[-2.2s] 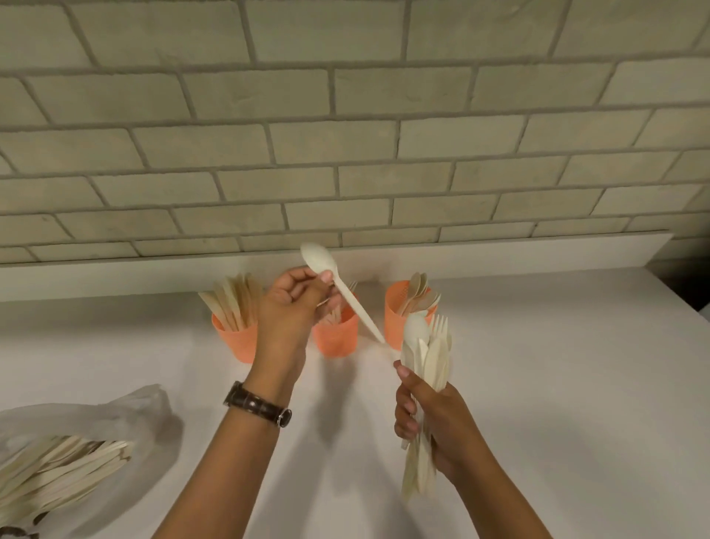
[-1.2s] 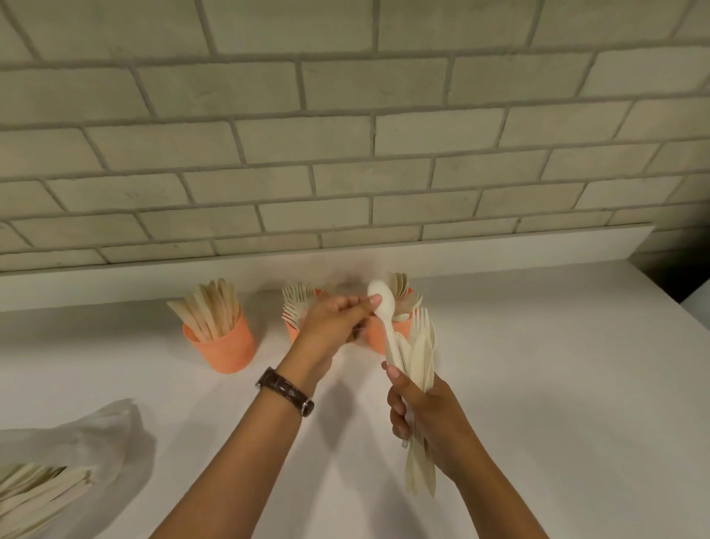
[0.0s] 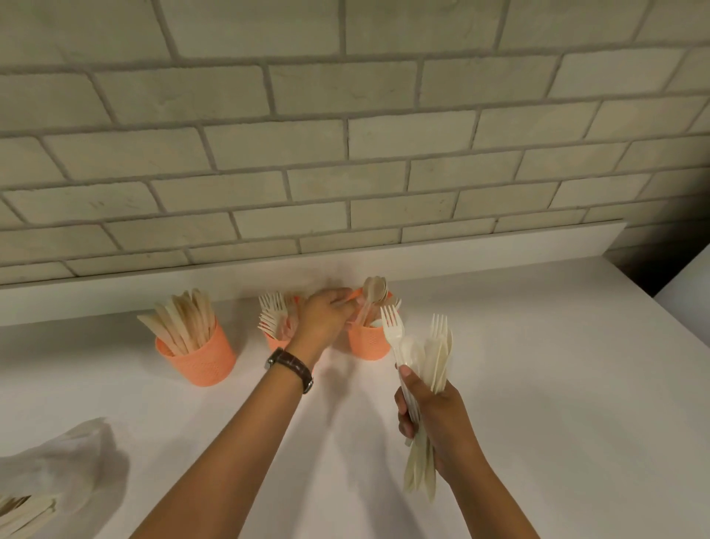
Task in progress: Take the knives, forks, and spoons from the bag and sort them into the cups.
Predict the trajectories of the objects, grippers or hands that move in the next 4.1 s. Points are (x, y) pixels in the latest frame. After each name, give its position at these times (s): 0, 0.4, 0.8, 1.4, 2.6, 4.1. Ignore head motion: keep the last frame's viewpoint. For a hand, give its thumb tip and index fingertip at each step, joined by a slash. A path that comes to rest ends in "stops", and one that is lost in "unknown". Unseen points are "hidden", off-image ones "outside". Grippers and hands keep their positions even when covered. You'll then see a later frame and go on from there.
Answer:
bunch of white plastic cutlery: (426, 398) (413, 404) (402, 406) (366, 419) (372, 421) (415, 428)
white plastic fork: (398, 350) (380, 349) (275, 286) hidden hidden hidden
white plastic fork: (437, 347) (419, 350) (405, 356) (352, 365) hidden hidden
white plastic spoons: hidden hidden (381, 378) (334, 399) (345, 399) (340, 274)
left hand: (361, 299)/(357, 296) (364, 324)/(366, 323) (254, 278)/(249, 276) (342, 348)/(341, 343) (339, 369)/(337, 365) (329, 231)/(340, 213)
right hand: (400, 366)/(396, 388) (391, 366)/(380, 400) (378, 377)/(363, 389) (326, 400)/(322, 402) (337, 381)/(317, 399) (388, 377)/(367, 377)

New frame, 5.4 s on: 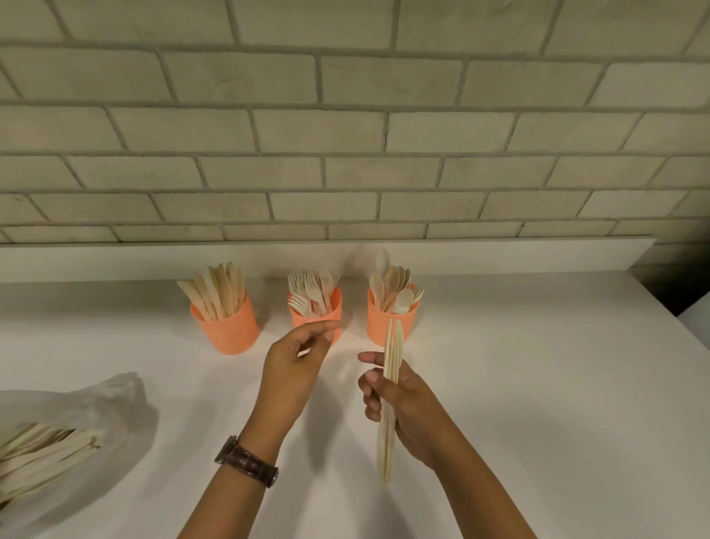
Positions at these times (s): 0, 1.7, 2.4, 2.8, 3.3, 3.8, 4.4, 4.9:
clear plastic bag of cutlery: (64, 450) (64, 450) (47, 453) (44, 446) (6, 457) (46, 460) stops
bunch of white plastic cutlery: (389, 398) (187, 287) hidden hidden hidden hidden hidden hidden
bunch of white plastic cutlery: hidden hidden hidden hidden outside (127, 368) (385, 404) (475, 395)
white plastic knife: hidden hidden hidden hidden hidden hidden (383, 384) (422, 383)
left hand: (332, 331)/(343, 321) outside outside outside outside outside (384, 405)/(366, 413) (416, 363)/(421, 368)
right hand: (367, 373)/(357, 361) (163, 280)/(198, 263) (20, 493)/outside (43, 472)/(33, 442) outside (95, 388)/(107, 386) (353, 433)/(358, 409) (453, 390)/(448, 399)

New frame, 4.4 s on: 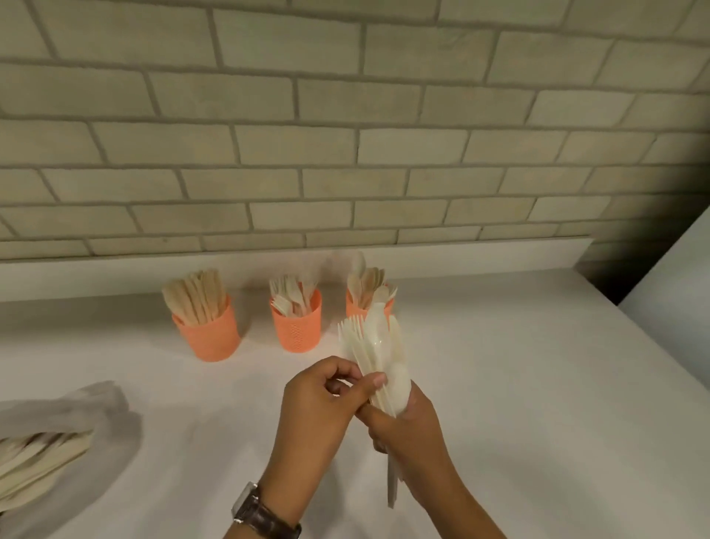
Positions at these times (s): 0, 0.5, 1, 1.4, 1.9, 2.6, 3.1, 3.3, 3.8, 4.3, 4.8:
bunch of white plastic cutlery: (383, 378) (460, 366) (410, 343) (362, 343) (376, 347) (393, 353) (397, 349) (396, 350) (388, 376) (428, 387) (443, 378)
white plastic knife: (379, 361) (414, 356) (214, 275) (185, 296) hidden hidden hidden hidden hidden hidden hidden
few white plastic forks: hidden (438, 340) (392, 328) (342, 328) (353, 333) (335, 314) (306, 292) (314, 295) hidden hidden hidden
white plastic spoon: hidden hidden hidden hidden (367, 319) (380, 326) (385, 322) (383, 323) (363, 342) (375, 350) (432, 384)
white plastic spoon: hidden hidden hidden hidden hidden hidden hidden hidden (400, 404) (428, 409) (444, 406)
white plastic knife: hidden hidden (423, 328) (371, 326) (386, 332) (399, 336) (403, 330) (402, 331) (383, 345) (430, 353) (442, 347)
left hand: (383, 377)/(367, 385) (408, 338)/(413, 342) (209, 266)/(211, 258) (199, 305)/(176, 286) (357, 314)/(358, 308) (314, 288)/(323, 287) (302, 285)/(303, 258) (302, 301)/(297, 274) (366, 329)/(358, 291) (377, 328)/(369, 292) (443, 370)/(428, 327)
right hand: (356, 405)/(358, 387) (441, 362)/(437, 373) (392, 347)/(394, 353) (340, 346)/(345, 350) (352, 354)/(358, 358) (381, 341)/(375, 367) (387, 335)/(379, 358) (386, 335)/(375, 357) (392, 354)/(363, 359) (423, 355)/(407, 369) (432, 339)/(416, 363)

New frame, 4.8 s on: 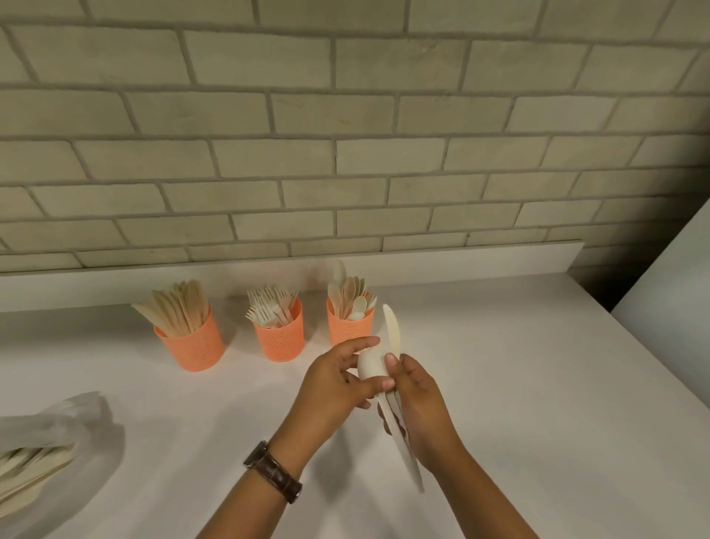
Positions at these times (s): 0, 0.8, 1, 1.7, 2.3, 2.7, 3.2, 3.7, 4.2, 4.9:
clear plastic bag of cutlery: (50, 461) (50, 461) (50, 461) (50, 461) (50, 461) (26, 465) (26, 456) (11, 466) outside outside
bunch of white plastic cutlery: hidden hidden hidden hidden hidden hidden hidden outside outside (141, 422)
white plastic spoon: (383, 395) (335, 272) (347, 288) hidden hidden hidden hidden hidden hidden hidden
white plastic spoon: (394, 417) (339, 275) (350, 290) hidden hidden hidden hidden hidden hidden hidden
white plastic knife: (396, 358) (413, 363) (411, 365) (211, 287) hidden hidden hidden hidden hidden hidden
left hand: (393, 382)/(382, 338) (339, 255)/(330, 230) (349, 293)/(346, 270) (95, 372)/(109, 361) outside outside outside outside outside (99, 441)/(94, 441)
right hand: (385, 349)/(372, 373) (412, 354)/(393, 360) (409, 356)/(392, 359) (214, 288)/(205, 285) (31, 406)/(21, 399) (13, 496)/outside (16, 452)/(11, 443) (33, 435)/(15, 441) outside (105, 426)/(112, 432)

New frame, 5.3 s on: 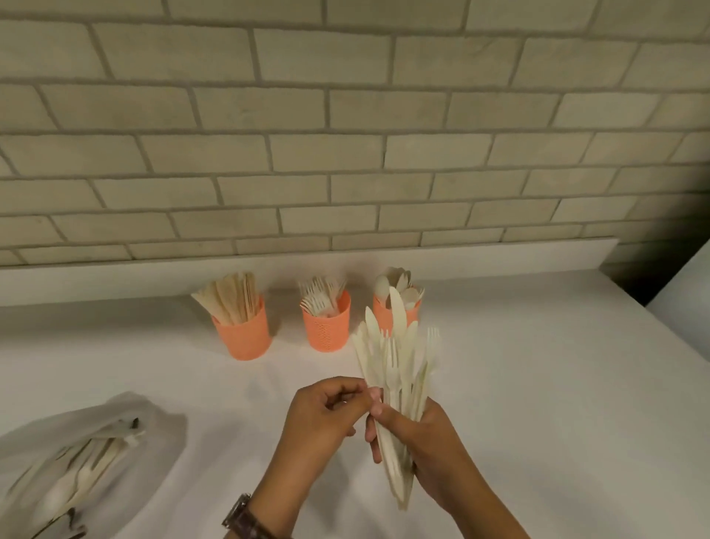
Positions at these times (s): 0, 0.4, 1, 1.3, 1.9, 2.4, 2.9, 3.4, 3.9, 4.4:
bunch of white plastic cutlery: (397, 389) (463, 387) (442, 366) (450, 368) (440, 368) (414, 372) (405, 361) (414, 366) (424, 378) (435, 375)
pair of white plastic knives: (368, 372) (429, 385) (404, 370) (401, 375) (403, 375) (286, 338) (233, 300) hidden hidden hidden
white plastic knife: hidden hidden hidden (428, 322) (416, 323) (388, 338) (382, 329) (389, 336) (375, 352) (321, 349)
white plastic knife: (399, 328) (452, 330) (445, 307) (453, 311) (441, 307) (405, 320) (400, 314) (404, 315) (409, 317) (428, 319)
left hand: (374, 388)/(379, 391) (423, 374)/(436, 367) (408, 370)/(408, 364) (390, 374)/(403, 364) (400, 376)/(391, 360) (291, 340)/(291, 335) (232, 310)/(226, 302) (386, 367)/(389, 361) (384, 364)/(390, 363) (326, 348)/(334, 342)
right hand: (368, 403)/(361, 408) (439, 388)/(429, 414) (411, 372)/(408, 394) (415, 371)/(406, 391) (408, 382)/(408, 373) (386, 378)/(381, 383) (379, 370)/(377, 377) (393, 353)/(381, 386) (403, 361)/(376, 378) (415, 361)/(405, 380)

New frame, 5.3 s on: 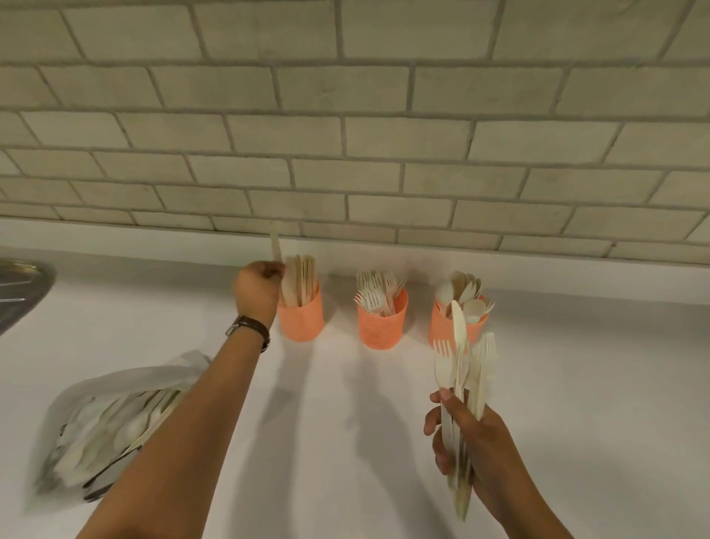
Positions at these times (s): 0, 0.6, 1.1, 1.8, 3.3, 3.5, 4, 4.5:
bunch of white plastic cutlery: (464, 406) (461, 407) (465, 423) (466, 405) (486, 413) (484, 405) (481, 409) (491, 402)
white plastic knife: (460, 342) (442, 339) (399, 320) (285, 281) hidden hidden hidden hidden
white plastic knife: hidden hidden hidden hidden (278, 267) (277, 278) (273, 284) (273, 284)
white plastic fork: (446, 383) hidden hidden (443, 367) (263, 262) (268, 269) (354, 281) (377, 287)
left hand: (281, 274)/(286, 270) (437, 371)/(456, 372) (406, 342)/(417, 337) (298, 296)/(286, 281) (274, 264)/(271, 268) (279, 276)/(278, 281) (364, 285)/(358, 281) (395, 288)/(364, 258)
right hand: (440, 387)/(428, 402) (440, 384)/(410, 396) (441, 401)/(412, 414) (438, 384)/(419, 393) (446, 393)/(430, 400) (445, 388)/(430, 395) (441, 391)/(426, 397) (451, 381)/(436, 388)

